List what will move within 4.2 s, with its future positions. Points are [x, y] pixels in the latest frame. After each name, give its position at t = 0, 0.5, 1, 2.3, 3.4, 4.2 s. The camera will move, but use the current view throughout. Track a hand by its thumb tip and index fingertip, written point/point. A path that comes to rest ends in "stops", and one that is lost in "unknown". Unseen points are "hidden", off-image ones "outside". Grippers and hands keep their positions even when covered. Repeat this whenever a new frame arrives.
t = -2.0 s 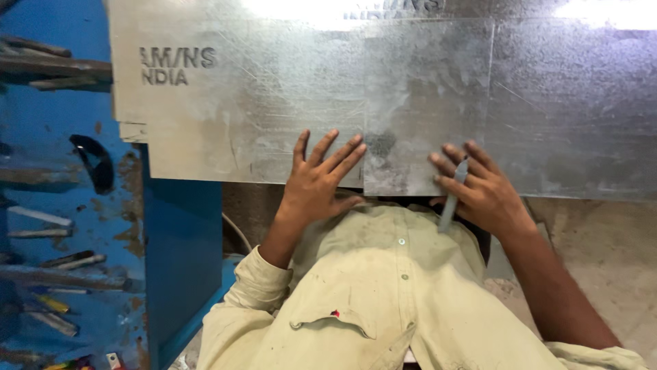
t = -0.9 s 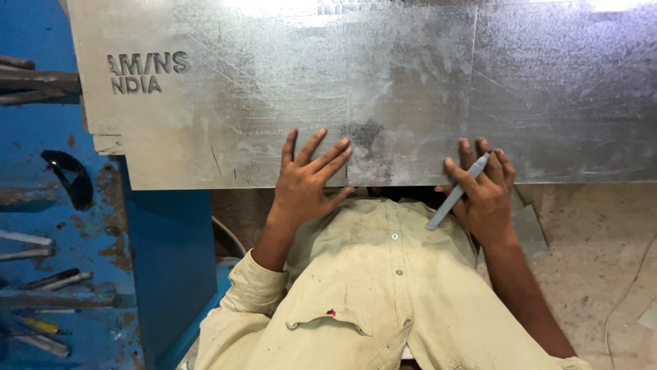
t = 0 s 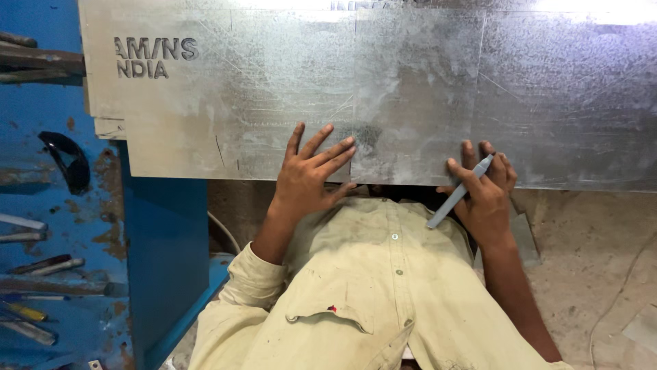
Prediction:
grey marker pen: [460, 191] [463, 194] [475, 201] [481, 194] [474, 196] [534, 66]
small rectangular metal template: [417, 97] [415, 99] [420, 98] [418, 97] [410, 97] [395, 112]
left hand: [355, 182]/[352, 149] [354, 183]/[352, 150] [351, 183]/[355, 151] [354, 181]/[356, 149] [351, 180]/[353, 148] [404, 194]/[419, 115]
right hand: [438, 187]/[452, 163] [442, 189]/[454, 167] [459, 190]/[464, 176] [460, 187]/[472, 173] [455, 182]/[463, 175] [496, 42]/[489, 42]

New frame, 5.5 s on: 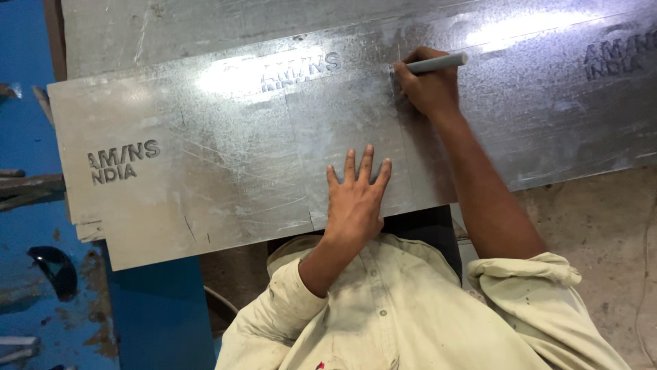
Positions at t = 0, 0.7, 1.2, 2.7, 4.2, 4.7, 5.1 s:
grey marker pen: [431, 65] [437, 86] [436, 88] [468, 218] hidden [506, 215] [506, 206]
black sunglasses: [55, 270] [55, 270] [55, 270] [55, 270] [7, 344] [26, 363] [26, 363]
left hand: [371, 217]/[387, 160] [372, 216]/[387, 160] [369, 208]/[387, 158] [375, 213]/[394, 157] [49, 332]/[21, 345] [110, 299]/[84, 299] [276, 247]/[278, 235]
right hand: [398, 65]/[405, 71] [405, 69]/[410, 70] [410, 74]/[416, 79] [435, 195]/[435, 194] unknown

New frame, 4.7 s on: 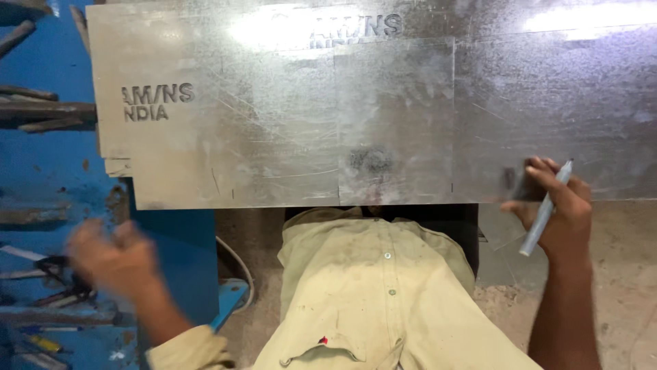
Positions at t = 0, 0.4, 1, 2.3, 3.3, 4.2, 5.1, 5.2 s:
grey marker pen: [546, 209] [541, 200] [491, 214] [464, 202] [478, 193] [483, 191] stops
small rectangular metal template: [395, 123] [395, 123] [395, 123] [430, 110] [422, 100] stops
long galvanized metal sheet: [359, 125] [351, 120] [329, 122] [323, 107] stops
left hand: [131, 236]/[106, 232] [298, 208]/[303, 196] [247, 202]/[248, 190] [373, 211]/[365, 152] [368, 190]/[357, 138] stops
right hand: [505, 197]/[531, 172] [530, 182]/[535, 184] [477, 193]/[489, 202] [434, 200]/[445, 169] [444, 186]/[464, 170] [446, 184]/[471, 170] stops

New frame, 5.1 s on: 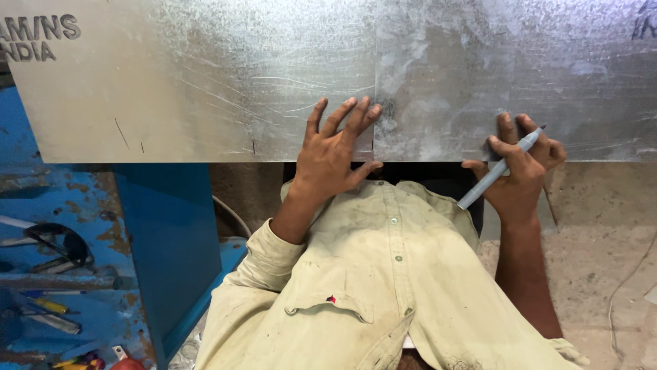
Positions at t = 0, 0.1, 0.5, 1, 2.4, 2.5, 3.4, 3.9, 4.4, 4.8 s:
grey marker pen: [501, 168] [504, 170] [503, 173] [503, 170] [511, 175] [510, 178] [621, 53] [581, 6] [574, 10] [570, 6]
small rectangular metal template: [443, 70] [444, 69] [444, 68] [443, 67] [437, 68] [438, 71] [434, 72] [422, 76] [426, 75] [420, 79]
left hand: [382, 163]/[375, 107] [381, 165]/[375, 107] [380, 163]/[376, 108] [378, 161]/[375, 107] [374, 155]/[378, 103] [373, 155]/[378, 103] [441, 178]/[473, 90] [424, 159]/[470, 102] stops
right hand: [461, 161]/[492, 146] [465, 162]/[494, 146] [471, 161]/[494, 149] [469, 160]/[492, 148] [490, 151]/[494, 155] [492, 152]/[494, 156] [579, 26]/[557, 44] outside outside outside

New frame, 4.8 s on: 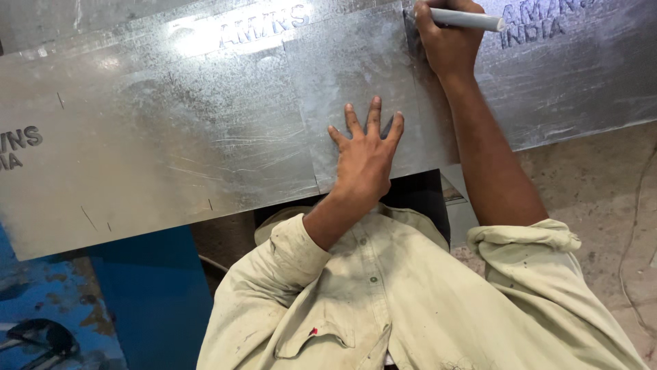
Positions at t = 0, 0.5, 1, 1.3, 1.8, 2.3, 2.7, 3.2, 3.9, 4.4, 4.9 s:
grey marker pen: [457, 18] [457, 23] [470, 32] [476, 123] [480, 180] [474, 179] [538, 165] [512, 176] [480, 188] [461, 187] [451, 190]
small rectangular metal template: [355, 103] [356, 104] [355, 104] [354, 96] [364, 94] [362, 92] [375, 97] [259, 161] [259, 161] [259, 161] [243, 155]
long galvanized metal sheet: [282, 118] [282, 118] [282, 118] [282, 118] [282, 118] [282, 118] [299, 115] [318, 114] [192, 163] [264, 140] [296, 138]
left hand: [374, 177]/[398, 114] [373, 176]/[397, 113] [371, 174]/[397, 113] [371, 170]/[397, 111] [374, 164]/[409, 116] [374, 161]/[425, 124] [380, 192]/[407, 139] [299, 196]/[301, 176] [156, 257]/[152, 244] [142, 254]/[133, 233] [241, 167]/[193, 158]
right hand: [420, 6]/[425, 12] [421, 7]/[425, 13] [432, 8]/[433, 14] [446, 99]/[453, 94] [446, 154]/[451, 153] [443, 155]/[447, 151] [513, 145]/[525, 121] [470, 132]/[479, 113] [465, 144]/[470, 139] [456, 167]/[458, 170] [417, 192]/[439, 166]

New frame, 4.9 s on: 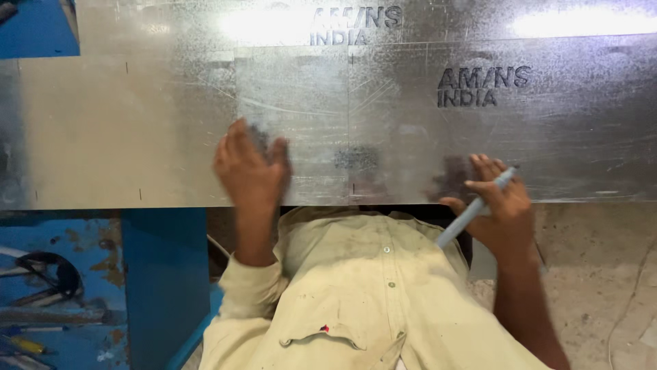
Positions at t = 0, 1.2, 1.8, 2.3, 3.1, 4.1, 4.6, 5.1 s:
grey marker pen: [476, 207] [462, 202] [459, 205] [459, 202] [468, 205] [471, 207] [530, 47] [513, 57]
small rectangular metal template: [294, 125] [409, 112] [409, 112] [408, 109] stops
long galvanized metal sheet: [339, 125] [328, 115] stops
left hand: [280, 141]/[239, 121] [353, 197]/[352, 155] [353, 198]/[355, 157] [353, 195]/[354, 157] [350, 197]/[353, 156] [348, 196]/[351, 152] [428, 196]/[460, 115] [423, 194]/[451, 119]
right hand: [442, 202]/[469, 181] [431, 203]/[448, 173] [434, 197]/[449, 177] [433, 196]/[449, 173] [447, 198]/[458, 179] [453, 195]/[461, 183] [504, 24]/[489, 32] [483, 33]/[482, 39]

